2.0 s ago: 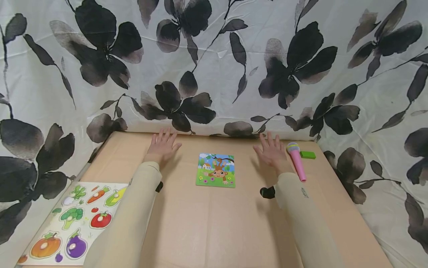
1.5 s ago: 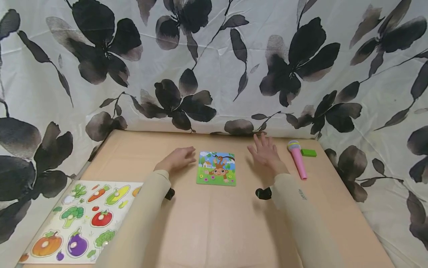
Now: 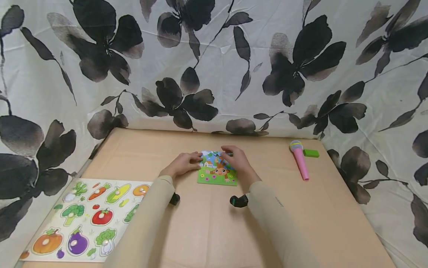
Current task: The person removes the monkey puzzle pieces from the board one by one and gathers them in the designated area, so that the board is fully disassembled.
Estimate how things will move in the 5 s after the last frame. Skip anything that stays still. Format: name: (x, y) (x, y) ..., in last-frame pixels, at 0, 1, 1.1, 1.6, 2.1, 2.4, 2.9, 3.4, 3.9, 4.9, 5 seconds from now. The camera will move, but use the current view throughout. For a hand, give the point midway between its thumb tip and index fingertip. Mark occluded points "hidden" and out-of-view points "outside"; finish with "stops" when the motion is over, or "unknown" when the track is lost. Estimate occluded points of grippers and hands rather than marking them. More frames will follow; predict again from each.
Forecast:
blue and green jigsaw corner piece: (208, 158) (208, 158) (208, 158) (208, 158) (208, 157) (208, 157) (208, 156) (213, 153) (225, 150) (248, 149) (248, 149)
right hand: (220, 150) (208, 157) (208, 157) (208, 157) (208, 156) (207, 157) (207, 156) (213, 151) (224, 149) (248, 149) (248, 149)

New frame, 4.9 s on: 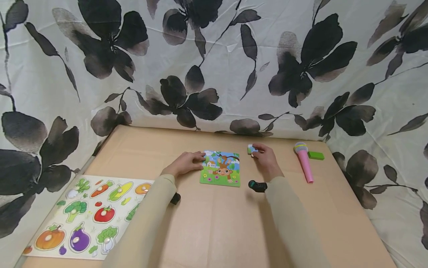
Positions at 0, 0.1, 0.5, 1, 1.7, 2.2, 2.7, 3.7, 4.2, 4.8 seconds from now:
right hand: (252, 149) (252, 149) (251, 150) (252, 150) (252, 152) (251, 149) (234, 147) (222, 155) (219, 158) (214, 159)

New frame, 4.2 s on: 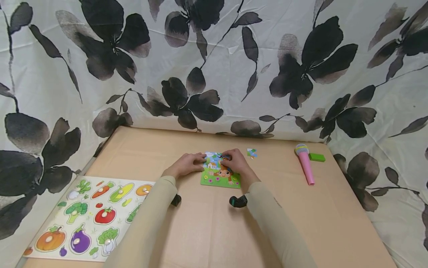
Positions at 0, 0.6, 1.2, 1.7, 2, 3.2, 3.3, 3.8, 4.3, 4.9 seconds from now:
blue jigsaw edge piece with branch: (221, 159) (220, 159) (220, 159) (220, 159) (218, 158) (218, 158) (218, 158) (218, 158) (219, 157) (232, 150)
right hand: (220, 159) (215, 160) (215, 160) (215, 160) (216, 159) (218, 160) (219, 160) (219, 159) (221, 158) (232, 148)

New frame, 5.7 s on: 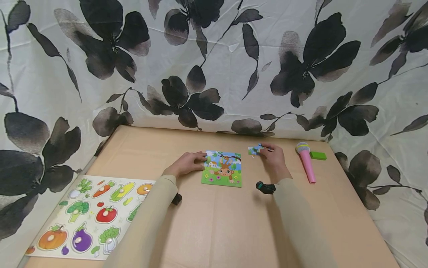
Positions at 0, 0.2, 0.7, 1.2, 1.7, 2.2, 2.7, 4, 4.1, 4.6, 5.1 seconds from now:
right hand: (261, 147) (267, 149) (267, 151) (265, 152) (266, 152) (249, 152) (232, 160) (228, 163) stops

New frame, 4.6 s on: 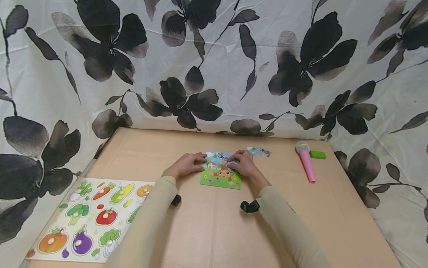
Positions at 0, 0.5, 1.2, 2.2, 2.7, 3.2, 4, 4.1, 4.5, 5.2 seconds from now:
blue jigsaw corner piece with branch: (232, 161) (232, 161) (233, 159) (250, 150) (274, 147) (277, 150) (280, 154) stops
right hand: (227, 164) (227, 164) (227, 162) (246, 148) (267, 146) unknown

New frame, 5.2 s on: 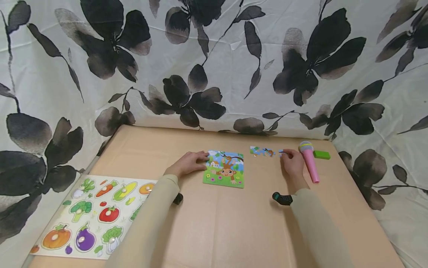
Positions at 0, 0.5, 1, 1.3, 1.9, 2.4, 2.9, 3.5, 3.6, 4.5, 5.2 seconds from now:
jigsaw piece with white house: (215, 166) (215, 166) (215, 166) (215, 166) (215, 166) (214, 165) (215, 164) (216, 164) (216, 165) (217, 164) (223, 161)
right hand: (283, 152) (246, 152) (220, 158) (218, 162) (214, 167) (215, 166) (215, 166) (213, 169) (212, 169) (212, 168) (218, 163)

